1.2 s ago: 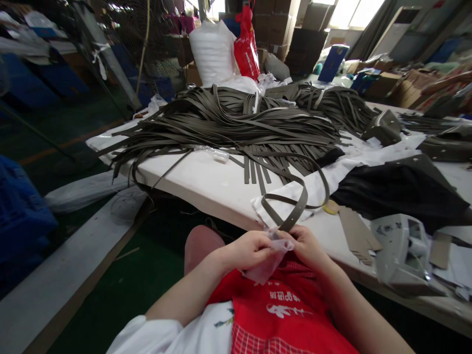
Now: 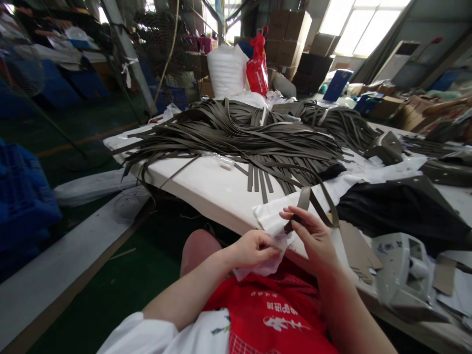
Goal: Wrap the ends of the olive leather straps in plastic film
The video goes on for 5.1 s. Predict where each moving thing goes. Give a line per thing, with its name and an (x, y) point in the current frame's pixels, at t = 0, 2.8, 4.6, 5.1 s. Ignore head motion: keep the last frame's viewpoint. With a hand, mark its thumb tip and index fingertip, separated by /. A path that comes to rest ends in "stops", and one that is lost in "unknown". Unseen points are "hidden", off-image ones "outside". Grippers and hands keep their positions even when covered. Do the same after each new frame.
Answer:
olive leather strap: (303, 201) (312, 210) (318, 216) (318, 220)
translucent plastic film sleeve: (267, 264) (270, 236) hidden (282, 240)
left hand: (284, 252)/(273, 263) (271, 223)/(271, 237) unknown
right hand: (294, 222)/(290, 208) (313, 196)/(303, 202) (341, 189)/(320, 194) (353, 178)/(340, 189)

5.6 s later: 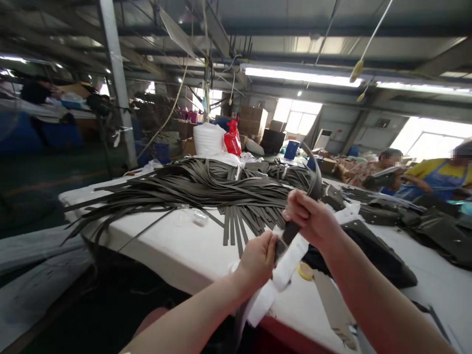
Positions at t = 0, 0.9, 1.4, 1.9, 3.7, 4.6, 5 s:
olive leather strap: (288, 235) (265, 269) (276, 249) (274, 250) (274, 192) (246, 217) (246, 217)
translucent plastic film sleeve: (245, 310) (258, 284) (265, 265) (269, 259) (274, 192) (246, 217) (246, 217)
left hand: (277, 237)/(277, 254) (296, 198)/(297, 216) (310, 182)/(308, 198) (308, 173)/(311, 187) (125, 173)/(143, 175) (227, 254)/(218, 242) (226, 255)/(218, 244)
right hand: (297, 190)/(292, 199) (311, 165)/(290, 173) (355, 114)/(334, 125) (320, 139)/(305, 149) (375, 160)/(381, 175) (299, 277)/(304, 266) (291, 279)/(292, 269)

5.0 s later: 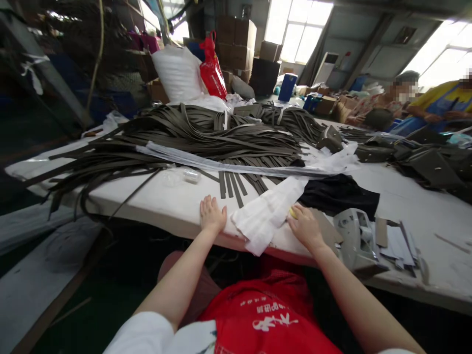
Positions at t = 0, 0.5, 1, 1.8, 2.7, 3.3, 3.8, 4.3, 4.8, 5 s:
translucent plastic film sleeve: hidden hidden hidden (257, 245) (256, 242) (204, 226) (151, 200) (233, 217) (227, 238) (233, 242)
left hand: (225, 206)/(214, 198) (225, 207)/(216, 199) (224, 208)/(216, 200) (224, 208)/(217, 200) (262, 250)/(272, 231) unknown
right hand: (288, 219)/(289, 210) (266, 243)/(263, 243) (278, 237)/(268, 230) (265, 241)/(264, 241) (257, 258)/(251, 257) (249, 234)/(245, 225) (233, 286)/(229, 281) (203, 273)/(195, 291) (228, 268)/(229, 267) (247, 256)/(244, 261)

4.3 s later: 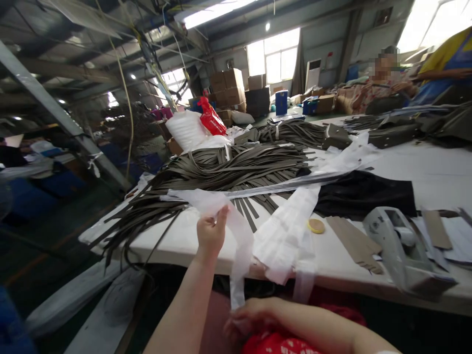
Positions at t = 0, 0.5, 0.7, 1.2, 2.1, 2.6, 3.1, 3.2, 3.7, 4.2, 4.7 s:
translucent plastic film sleeve: (242, 246) (243, 269) (247, 273) (265, 282) (274, 267) (283, 288) (288, 285) (288, 280) (268, 276) (245, 260) (234, 238)
left hand: (224, 208)/(225, 213) (237, 230)/(241, 233) (251, 252)/(257, 253) (271, 286)/(269, 301) (271, 282)/(268, 257) (274, 281)/(279, 276) (287, 293)/(291, 292) (284, 285)/(287, 286) (277, 285)/(272, 284) (240, 235)/(242, 243) (229, 231)/(233, 236)
right hand: (226, 313)/(221, 336) (253, 304)/(254, 302) (266, 287)/(265, 293) (275, 266)/(272, 259) (275, 260)/(275, 253) (276, 260)/(284, 265) (279, 274)/(283, 273) (283, 268)/(283, 261) (273, 272)/(278, 281) (261, 223)/(261, 220) (274, 170)/(274, 166)

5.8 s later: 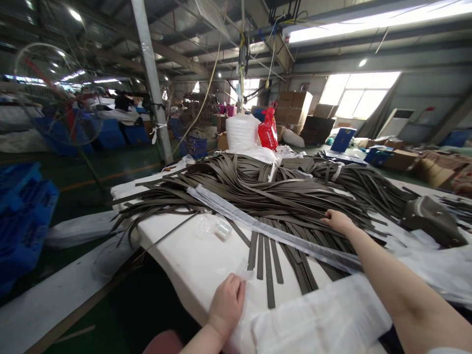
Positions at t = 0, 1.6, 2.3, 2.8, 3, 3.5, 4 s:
translucent plastic film sleeve: (243, 300) (236, 352) outside outside outside outside outside
olive leather strap: (313, 209) hidden (299, 321) (308, 307) (340, 311) (305, 308) (278, 328)
left hand: (241, 281)/(243, 293) (243, 283)/(244, 295) outside outside outside outside outside

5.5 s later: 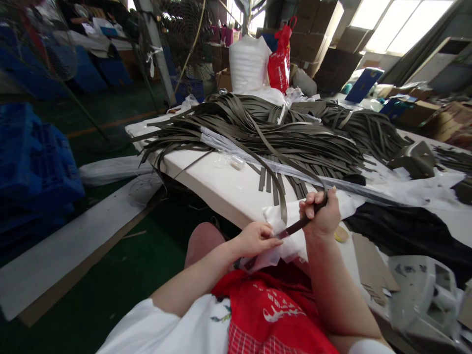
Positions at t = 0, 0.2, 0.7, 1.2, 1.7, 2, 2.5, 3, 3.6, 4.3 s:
translucent plastic film sleeve: (264, 259) (264, 261) (264, 261) (266, 255) (265, 261) (275, 246) (274, 255) (264, 250) (272, 243) (250, 252)
olive leather strap: (313, 183) (315, 185) (321, 182) (315, 187) (309, 184) (296, 184) (296, 186) (274, 192) (280, 187) (280, 182)
left hand: (284, 244)/(271, 250) (286, 245)/(274, 253) (290, 244)/(282, 249) (286, 235)/(283, 244) (289, 238)/(280, 250) (281, 222)/(286, 232) (284, 225)/(288, 236) (270, 220)/(267, 234) (272, 225)/(272, 234) (278, 224)/(275, 239)
right hand: (334, 186)/(320, 204) (331, 189)/(322, 203) (339, 195)/(318, 205) (330, 199)/(311, 199) (324, 200)/(307, 200) (310, 208)/(293, 204) (305, 212)/(287, 207) (279, 207)/(278, 206) (283, 202)/(276, 204) (277, 204)/(260, 210)

